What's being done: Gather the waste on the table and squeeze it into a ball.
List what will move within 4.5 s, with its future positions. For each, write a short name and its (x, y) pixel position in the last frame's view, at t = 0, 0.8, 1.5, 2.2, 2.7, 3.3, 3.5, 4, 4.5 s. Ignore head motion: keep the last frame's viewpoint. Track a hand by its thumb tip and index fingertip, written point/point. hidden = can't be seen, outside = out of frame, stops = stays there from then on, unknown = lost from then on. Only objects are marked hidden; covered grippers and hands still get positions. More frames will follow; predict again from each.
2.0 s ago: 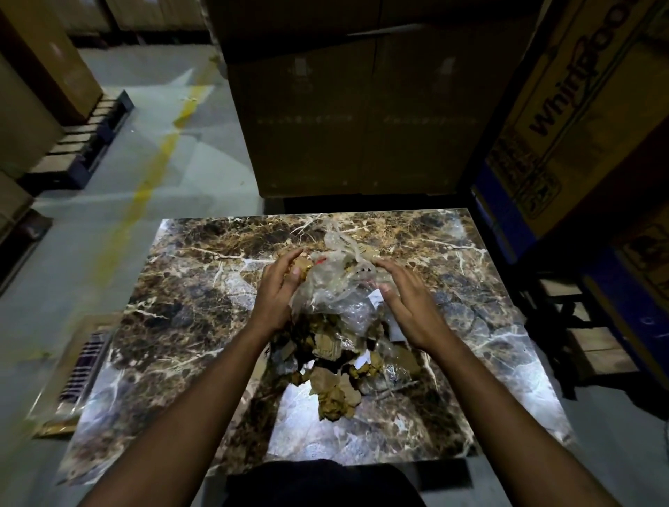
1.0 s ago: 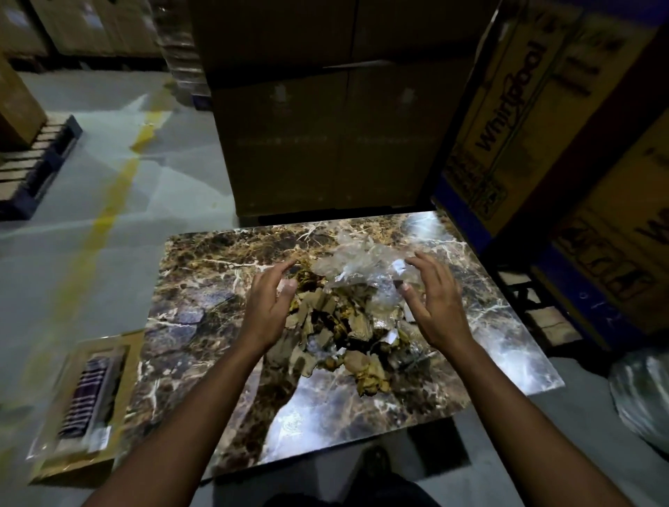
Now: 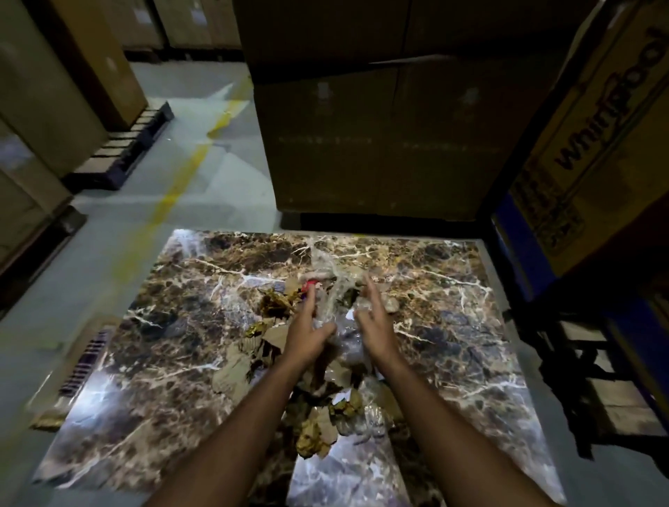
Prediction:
clear plastic wad with red wrapper: (337, 291) (332, 294) (348, 290) (332, 266) (328, 278) (313, 287) (316, 293) (291, 288) (284, 293)
left hand: (336, 321)/(316, 284) (321, 275)/(323, 252) (333, 284)/(335, 266) (340, 267)/(326, 251) (312, 264)/(340, 274) (326, 255)/(337, 242) (331, 265)/(331, 245) (303, 267)/(294, 261) (289, 275)/(281, 270)
right hand: (355, 307)/(360, 276) (348, 319)/(351, 301) (373, 302)/(393, 288) (339, 279)/(345, 255) (320, 289)/(331, 268) (306, 289)/(309, 257) (319, 273)/(333, 242) (383, 274)/(382, 263) (326, 358)/(350, 312)

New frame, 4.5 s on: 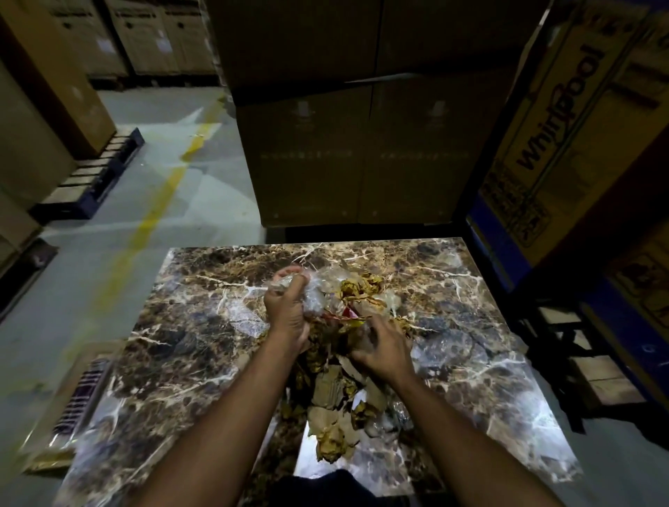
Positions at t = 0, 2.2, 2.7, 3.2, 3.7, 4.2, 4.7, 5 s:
clear plastic wad with red wrapper: (305, 291) hidden (343, 273) (403, 245) (373, 267) (363, 267) (402, 254) (418, 255)

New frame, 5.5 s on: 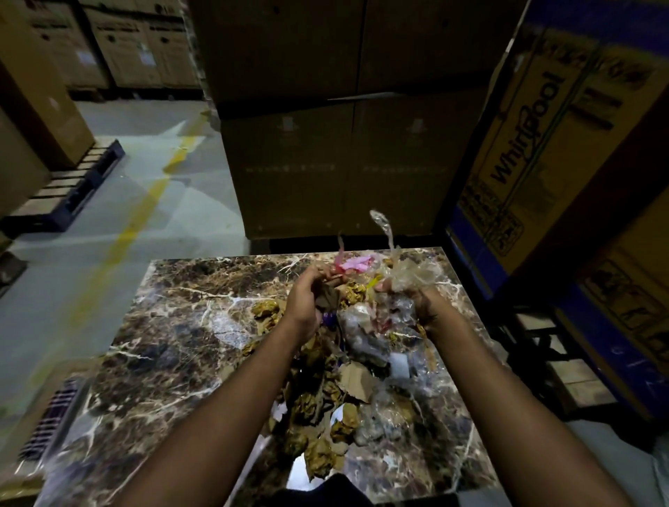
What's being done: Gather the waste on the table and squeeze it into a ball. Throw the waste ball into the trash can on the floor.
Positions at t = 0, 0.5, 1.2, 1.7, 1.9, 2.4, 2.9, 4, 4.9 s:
clear plastic wad with red wrapper: (397, 278) (355, 283) (348, 281) (345, 297) (331, 312) (172, 415) outside outside hidden
left hand: (321, 270)/(334, 272) (316, 259)/(350, 265) (362, 292)/(364, 291) (353, 288)/(359, 281) (338, 305)/(343, 308) (186, 403)/(182, 388) outside outside outside
right hand: (389, 288)/(385, 301) (364, 294)/(358, 300) (379, 268)/(345, 275) (351, 294)/(350, 290) (339, 310)/(334, 307) (188, 393)/(174, 374) outside outside outside

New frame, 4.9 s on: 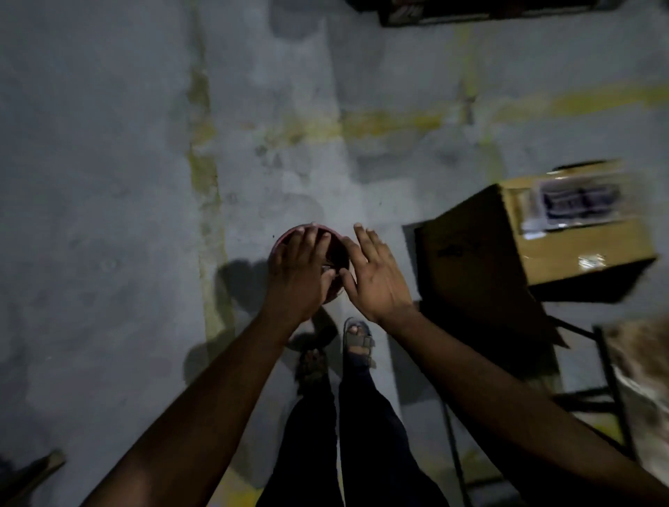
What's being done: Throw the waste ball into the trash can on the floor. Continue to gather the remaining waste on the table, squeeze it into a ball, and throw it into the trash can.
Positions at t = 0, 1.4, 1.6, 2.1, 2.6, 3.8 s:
left hand: (333, 271)/(324, 233) outside outside outside outside outside
right hand: (343, 269)/(349, 239) outside outside outside outside outside

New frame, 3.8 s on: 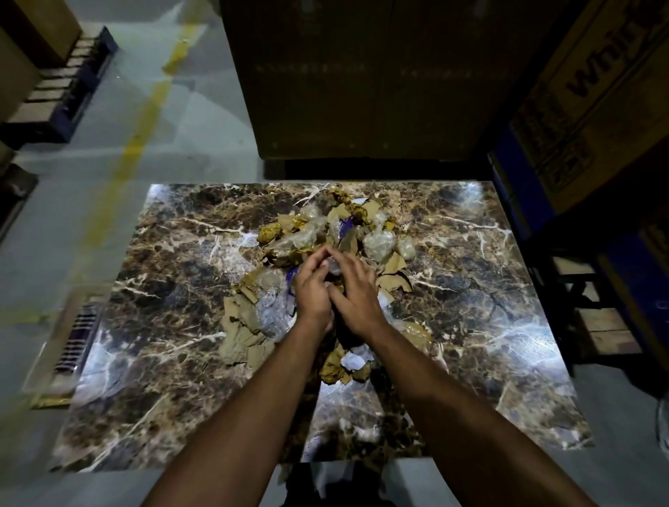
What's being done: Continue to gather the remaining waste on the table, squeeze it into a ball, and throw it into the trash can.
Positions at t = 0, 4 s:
blue wrapper with clear plastic: (346, 227) (348, 242)
pile of brown cardboard and tape scraps: (319, 298) (321, 335)
left hand: (327, 266)/(330, 250) (328, 241)/(311, 234)
right hand: (327, 282)/(328, 248) (349, 251)/(347, 265)

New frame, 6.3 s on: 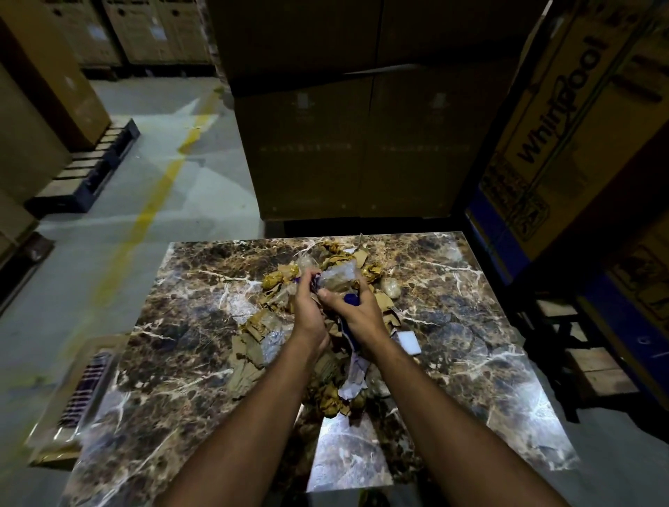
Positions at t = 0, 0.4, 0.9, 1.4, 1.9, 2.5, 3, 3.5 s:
blue wrapper with clear plastic: (340, 287) (351, 282) (373, 268) (389, 285) (430, 303) (443, 277) (393, 272) (321, 309)
pile of brown cardboard and tape scraps: (319, 340) (319, 340) (319, 340) (319, 340) (336, 336) (340, 333) (332, 344) (324, 376)
left hand: (312, 270)/(336, 276) (308, 273)/(344, 268) (345, 267)/(344, 258) (324, 264)/(318, 263) (298, 265)/(295, 267) (301, 277)/(288, 278) (293, 268)/(299, 273) (292, 242)/(317, 246)
right hand: (316, 293)/(339, 269) (327, 296)/(354, 282) (381, 288)/(370, 284) (392, 309)/(386, 296) (429, 322)/(415, 321) (442, 277)/(429, 292) (389, 288)/(401, 284) (331, 324)/(337, 299)

